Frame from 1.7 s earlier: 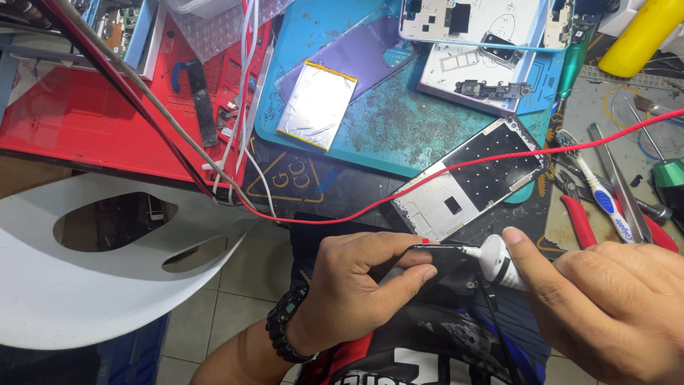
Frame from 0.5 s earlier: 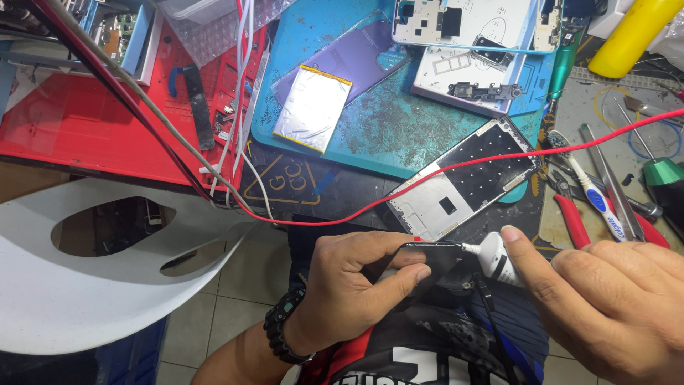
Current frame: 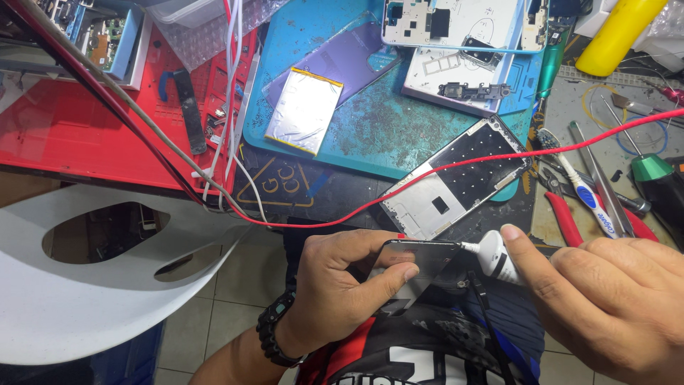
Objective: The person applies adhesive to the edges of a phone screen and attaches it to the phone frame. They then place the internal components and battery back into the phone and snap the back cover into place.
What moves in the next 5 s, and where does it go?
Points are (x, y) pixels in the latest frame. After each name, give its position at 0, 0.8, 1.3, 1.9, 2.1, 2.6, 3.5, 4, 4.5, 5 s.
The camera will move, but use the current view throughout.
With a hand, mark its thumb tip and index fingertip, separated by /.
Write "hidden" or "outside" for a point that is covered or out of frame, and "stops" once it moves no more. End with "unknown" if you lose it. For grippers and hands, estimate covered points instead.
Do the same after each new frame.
black phone screen panel: (417, 269) (407, 274) (405, 278) (408, 278) (408, 279) (409, 277) (408, 273) (402, 266) (395, 258) (386, 253)
black and white T-7000 glue tube: (510, 263) (506, 258) (504, 255) (495, 256) (493, 257) (489, 264) (487, 271) (480, 273) (477, 280) (476, 288)
left hand: (410, 269)/(410, 242) (401, 265)/(404, 245) (400, 262)/(400, 240) (401, 262)/(393, 238) (401, 261)/(393, 238) (402, 264)/(392, 242) (399, 256)/(387, 240) (390, 248)/(375, 233) (377, 242)/(361, 225) (366, 237)/(346, 218)
right hand: (539, 282)/(509, 236) (538, 272)/(511, 230) (533, 250)/(508, 223) (514, 261)/(501, 223) (509, 260)/(498, 226) (502, 264)/(494, 233) (507, 274)/(492, 240) (504, 278)/(488, 245) (502, 282)/(483, 252) (495, 287)/(482, 260)

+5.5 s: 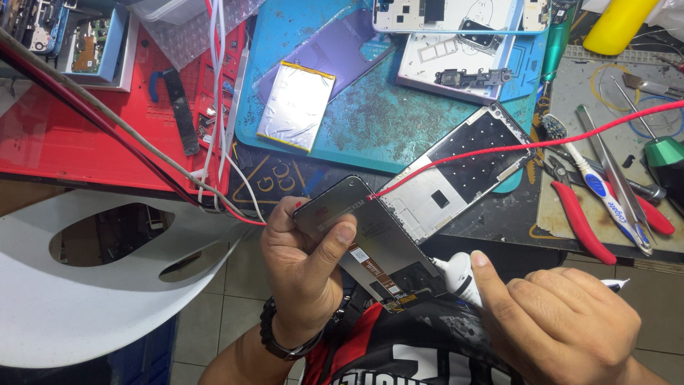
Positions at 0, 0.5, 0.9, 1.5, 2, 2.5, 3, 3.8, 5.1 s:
black phone screen panel: (370, 245) (359, 237) (356, 233) (355, 230) (358, 234) (361, 235) (355, 232) (358, 228) (361, 228)
black and white T-7000 glue tube: (470, 286) (481, 292) (497, 293) (495, 294) (504, 295) (496, 293) (498, 294) (502, 293) (495, 301)
left hand: (345, 226)/(327, 210) (327, 219)/(304, 205) (320, 215)/(298, 198) (319, 214)/(296, 195) (321, 215)/(300, 198) (326, 217)/(304, 198) (319, 214)/(297, 194) (319, 210)/(297, 194) (322, 208)/(300, 193)
right hand: (493, 290)/(477, 260) (501, 300)/(487, 267) (521, 309)/(503, 264) (509, 294)/(494, 265) (517, 307)/(506, 263) (513, 294)/(494, 263) (512, 296)/(494, 265) (512, 288)/(496, 264) (508, 303)/(491, 270)

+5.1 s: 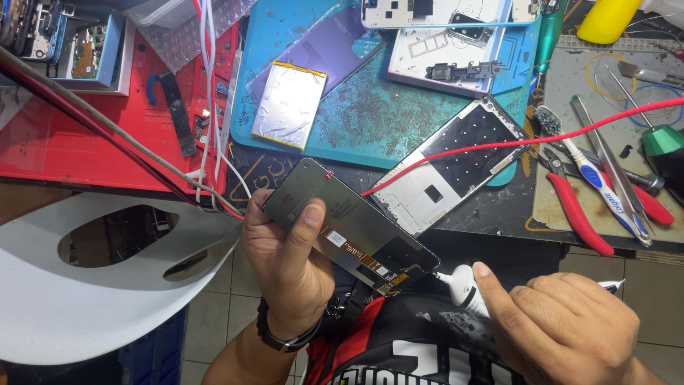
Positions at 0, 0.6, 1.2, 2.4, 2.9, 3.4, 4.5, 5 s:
black phone screen panel: (351, 228) (349, 228) (347, 226) (360, 236) (435, 262) (511, 310) (608, 271) (601, 307)
black and white T-7000 glue tube: (477, 298) (485, 293) (480, 293) outside (658, 171) stops
black and silver phone frame: (449, 166) (449, 166) (449, 166) (449, 166) (449, 166) (449, 166) (477, 182) (446, 246)
left hand: (312, 209)/(290, 194) (310, 212)/(288, 195) (310, 209)/(287, 194) (328, 215)/(301, 199) (421, 244)/(408, 222) (502, 283)/(494, 254) (475, 239)/(450, 116) (432, 236)/(447, 203)
right hand: (501, 301)/(482, 268) (505, 289)/(490, 264) (509, 289)/(485, 260) outside (682, 159)/outside (602, 324)/(457, 280) (598, 334)/(616, 223) (562, 377)/(593, 249)

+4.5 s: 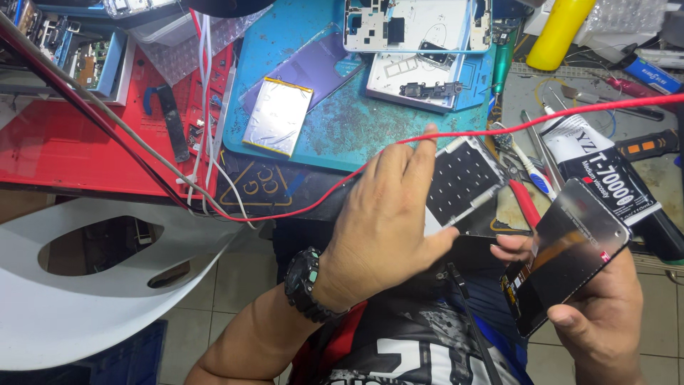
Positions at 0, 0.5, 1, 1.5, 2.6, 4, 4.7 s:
black phone screen panel: (563, 257) (559, 287) (478, 261) (447, 234) (422, 238) (426, 238) (429, 243)
black and silver phone frame: (454, 184) (431, 241) (411, 214) (408, 219) (406, 208) (420, 234) (425, 239)
left hand: (454, 235)/(429, 128) (417, 232)/(428, 204) (391, 243)/(401, 215) (406, 271)/(398, 202) (400, 271)/(375, 200) (383, 241)/(382, 211) (379, 236)/(381, 217)
right hand: (558, 308)/(567, 218) (533, 349)/(550, 241) (464, 317)/(512, 230) (440, 295)/(500, 218) (407, 282)/(438, 211) (422, 268)/(431, 223) (420, 271)/(430, 230)

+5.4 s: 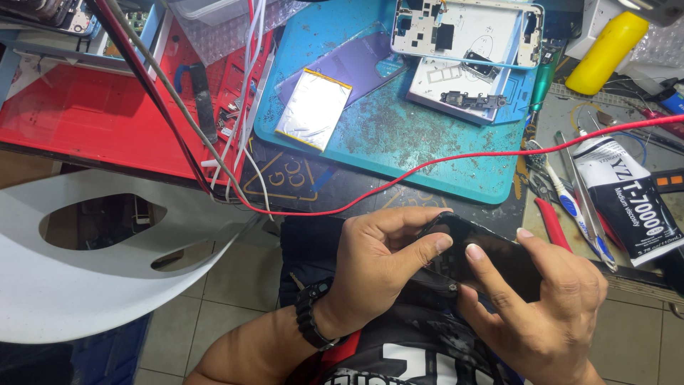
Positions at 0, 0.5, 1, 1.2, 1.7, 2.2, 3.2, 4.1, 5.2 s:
black phone screen panel: (483, 260) (488, 267) (470, 277) (480, 262) (474, 255) (476, 273) (446, 268) (442, 265) (402, 223)
left hand: (443, 241)/(448, 214) (423, 228)/(429, 204) (444, 230)/(447, 193) (476, 299)/(489, 258) (476, 324)/(509, 290) (464, 286)/(420, 230) (442, 273)/(453, 258) (440, 269)/(424, 283) (394, 226)/(398, 213)
right hand: (463, 283)/(471, 256) (535, 333)/(592, 235) (531, 295)/(446, 256) (543, 280)/(465, 235) (542, 280)/(471, 230) (544, 312)/(475, 251) (482, 357)/(499, 237) (516, 372)/(555, 245) (523, 377)/(560, 272)

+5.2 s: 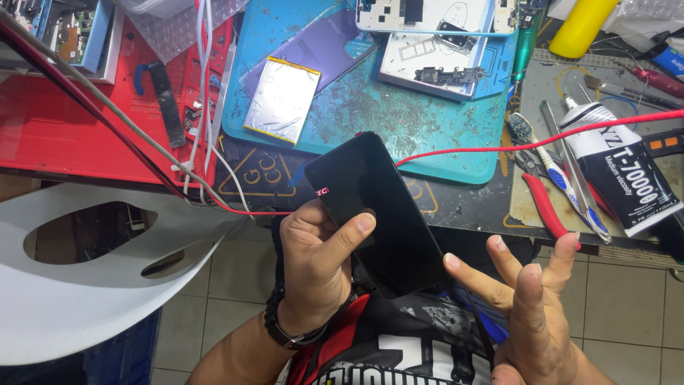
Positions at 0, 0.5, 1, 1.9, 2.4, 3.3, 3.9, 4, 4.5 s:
black phone screen panel: (376, 216) (367, 205) (355, 203) (344, 206) (372, 222) (388, 232) (456, 282) (465, 282) (434, 275)
left hand: (367, 220)/(370, 206) (356, 209)/(355, 203) (344, 212)/(341, 205) (332, 214)/(330, 205) (366, 228)/(367, 214) (384, 247)/(383, 235) (435, 294)/(442, 273) (442, 297)/(445, 277) (421, 275)/(420, 214)
right hand: (504, 374)/(540, 262) (510, 336)/(567, 257) (495, 261)/(512, 235) (501, 268)/(523, 240) (514, 286)/(512, 279) (560, 250)/(534, 244) (520, 299)/(463, 257) (514, 302)/(466, 261) (496, 293)/(449, 250)

